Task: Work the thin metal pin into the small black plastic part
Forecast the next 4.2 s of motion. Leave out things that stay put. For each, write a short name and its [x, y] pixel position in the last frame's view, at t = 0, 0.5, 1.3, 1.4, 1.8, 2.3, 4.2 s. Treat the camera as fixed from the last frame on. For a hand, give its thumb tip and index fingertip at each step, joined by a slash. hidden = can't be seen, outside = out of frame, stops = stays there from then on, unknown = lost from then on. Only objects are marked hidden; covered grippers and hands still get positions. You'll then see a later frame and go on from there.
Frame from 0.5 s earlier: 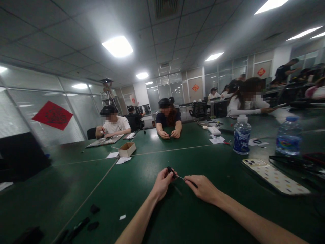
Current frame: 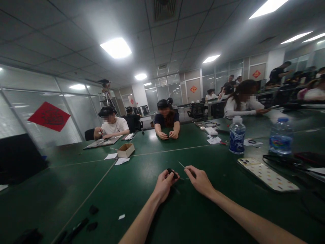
small black plastic part: [172, 173] [170, 172] [168, 172] [168, 172] [167, 171] [169, 170] [171, 180]
black-handled tool with thin metal pin: [188, 169] [184, 178] [184, 180] [184, 181] [183, 181] [194, 162] [200, 166]
left hand: [174, 172]/[175, 171] [169, 171]/[167, 163] [170, 174]/[168, 165] [170, 174]/[169, 166] [170, 172]/[167, 164] [170, 171]/[166, 164] [177, 177]/[178, 180]
right hand: [186, 169]/[183, 171] [183, 179]/[180, 181] [183, 180]/[180, 183] [183, 181]/[181, 184] [181, 180]/[178, 184] [194, 162]/[190, 166] [198, 171]/[197, 170]

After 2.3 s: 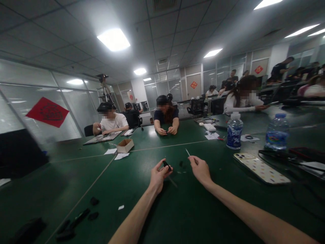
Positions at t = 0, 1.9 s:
small black plastic part: [167, 165] [168, 174]
black-handled tool with thin metal pin: [191, 158] [197, 162]
left hand: [168, 166]/[164, 160] [174, 171]/[175, 175]
right hand: [191, 158]/[187, 161] [195, 166]/[194, 165]

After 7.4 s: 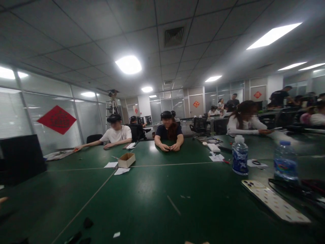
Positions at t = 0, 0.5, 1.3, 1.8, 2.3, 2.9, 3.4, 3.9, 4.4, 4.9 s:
small black plastic part: hidden [149, 227] [171, 188] stops
black-handled tool with thin metal pin: [187, 239] [190, 221] [188, 193] [187, 197] [188, 199] [189, 191] [188, 200] stops

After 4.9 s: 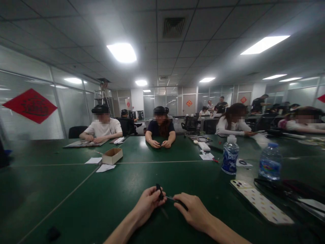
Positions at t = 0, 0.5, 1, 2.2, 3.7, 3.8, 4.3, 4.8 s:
small black plastic part: [159, 191] [160, 191] [160, 190] [159, 191] [160, 191] [166, 198] [160, 191] [160, 191]
black-handled tool with thin metal pin: [177, 201] [177, 201] [177, 200] [177, 201] [177, 198] [184, 187] [179, 202] [178, 201]
left hand: [161, 189]/[162, 189] [161, 190]/[163, 188] [162, 192]/[163, 183] [162, 191]/[163, 189] [165, 193]/[166, 193] [168, 199]/[170, 199] [163, 191]/[164, 189] [163, 190]/[165, 190]
right hand: [176, 204]/[172, 202] [176, 203]/[172, 201] [177, 204]/[173, 200] [177, 204]/[173, 200] [178, 198]/[174, 196] [182, 190]/[178, 189] [178, 204]/[174, 204] [177, 203]/[174, 203]

